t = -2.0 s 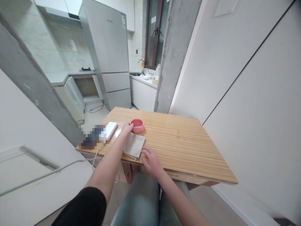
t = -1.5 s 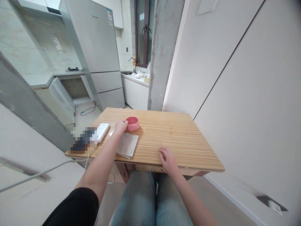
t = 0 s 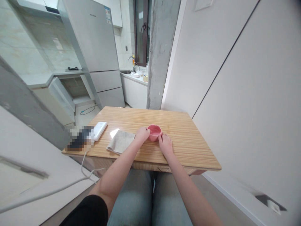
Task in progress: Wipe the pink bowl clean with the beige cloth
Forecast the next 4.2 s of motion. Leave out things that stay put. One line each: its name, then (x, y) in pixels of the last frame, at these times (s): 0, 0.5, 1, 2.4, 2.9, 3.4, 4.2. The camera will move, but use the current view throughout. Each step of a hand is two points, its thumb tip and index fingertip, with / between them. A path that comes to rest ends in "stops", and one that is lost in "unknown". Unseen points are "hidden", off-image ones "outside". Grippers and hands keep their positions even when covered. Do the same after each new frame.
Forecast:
beige cloth: (121, 142) (121, 142) (125, 144) (152, 133) (149, 140) (152, 136) (154, 133)
left hand: (149, 130)/(148, 133) (130, 131)/(132, 127) (123, 137)/(122, 138) (145, 132)/(148, 129) (140, 130)/(153, 133) (148, 129)/(147, 127) (152, 127)/(150, 125)
right hand: (160, 136)/(159, 135) (161, 135)/(160, 133) (164, 136)/(164, 132) (147, 136)/(147, 136) (148, 145)/(147, 146) (151, 139)/(149, 141) (154, 136)/(153, 136)

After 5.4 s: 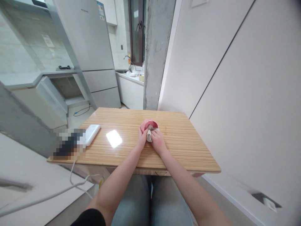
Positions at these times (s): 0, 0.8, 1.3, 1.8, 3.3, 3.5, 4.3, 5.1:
beige cloth: (150, 134) (150, 135) (147, 135) (149, 135) (150, 136) (151, 137) (157, 126) (151, 129)
right hand: (149, 136)/(148, 135) (149, 138)/(148, 136) (147, 139)/(146, 137) (148, 138)/(148, 138) (150, 140)/(148, 140) (153, 140)/(152, 140) (160, 133)/(158, 122) (152, 135)/(148, 130)

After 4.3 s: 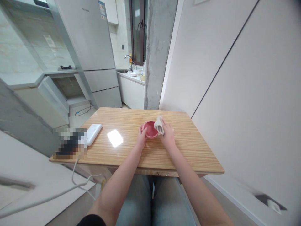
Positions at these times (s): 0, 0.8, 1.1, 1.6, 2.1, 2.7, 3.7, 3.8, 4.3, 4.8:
beige cloth: (159, 126) (153, 128) (156, 126) (159, 129) (156, 130) (153, 129) (157, 128) (157, 128) (155, 125) (154, 126)
left hand: (147, 128)/(145, 125) (147, 126)/(149, 125) (150, 127)/(149, 125) (149, 127)/(154, 125) (146, 126)/(151, 123) (145, 126)/(150, 123) (149, 128)/(148, 124) (149, 128)/(149, 124) (146, 125)/(151, 123) (144, 126)/(148, 122)
right hand: (162, 133)/(160, 121) (154, 135)/(150, 130) (158, 132)/(153, 127) (159, 134)/(156, 132) (154, 140)/(151, 131) (152, 138)/(149, 134) (159, 132)/(156, 132) (158, 133)/(155, 132) (157, 129)/(153, 127) (151, 135)/(149, 128)

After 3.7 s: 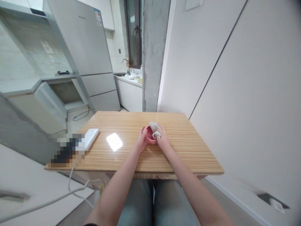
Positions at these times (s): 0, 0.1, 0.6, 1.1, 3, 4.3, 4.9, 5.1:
pink bowl: (151, 134) (150, 135) (149, 132) (147, 129) (150, 133) (149, 130) (147, 129) (150, 131)
right hand: (157, 134)/(154, 135) (156, 135)/(153, 135) (155, 132)/(151, 130) (149, 137)/(146, 131) (158, 128)/(155, 127) (156, 130)/(156, 124) (154, 132)/(155, 125) (157, 130)/(158, 125)

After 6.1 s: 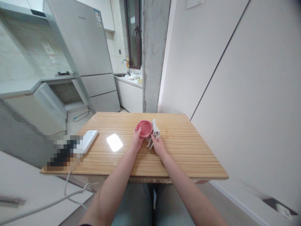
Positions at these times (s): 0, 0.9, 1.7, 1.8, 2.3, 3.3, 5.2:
pink bowl: (144, 129) (150, 134) (146, 129) (147, 130) (143, 129) (147, 133) (183, 130)
beige cloth: (155, 131) (160, 131) (153, 141) (154, 140) (153, 139) (157, 136) (153, 143)
left hand: (142, 127)/(141, 125) (147, 130)/(147, 128) (142, 127)/(143, 124) (144, 128)/(142, 124) (137, 127)/(140, 125) (141, 129)/(142, 126) (152, 136)/(155, 133)
right hand: (152, 134)/(153, 128) (157, 132)/(156, 126) (154, 132)/(150, 130) (155, 131)/(152, 130) (154, 132)/(151, 131) (155, 131)/(153, 129) (190, 127)/(187, 126)

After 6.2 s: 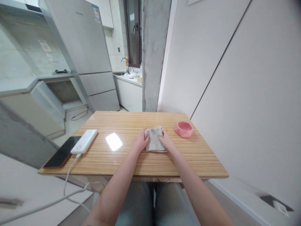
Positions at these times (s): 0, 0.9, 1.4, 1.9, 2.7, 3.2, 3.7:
pink bowl: (184, 129) (184, 129) (184, 129) (185, 129) (157, 130) (135, 130) (121, 132)
beige cloth: (155, 139) (196, 154) (196, 154) (196, 154) (196, 154) (196, 154) (194, 153)
left hand: (149, 136)/(148, 128) (151, 140)/(152, 140) (150, 142)/(153, 141) (153, 141)/(151, 144) (149, 134)/(149, 130) (127, 128)/(129, 126) (113, 130)/(116, 132)
right hand: (159, 135)/(159, 133) (159, 139)/(155, 131) (150, 142)/(144, 135) (175, 131)/(177, 123) (158, 138)/(156, 136) (147, 148)/(144, 139) (191, 151)/(191, 145)

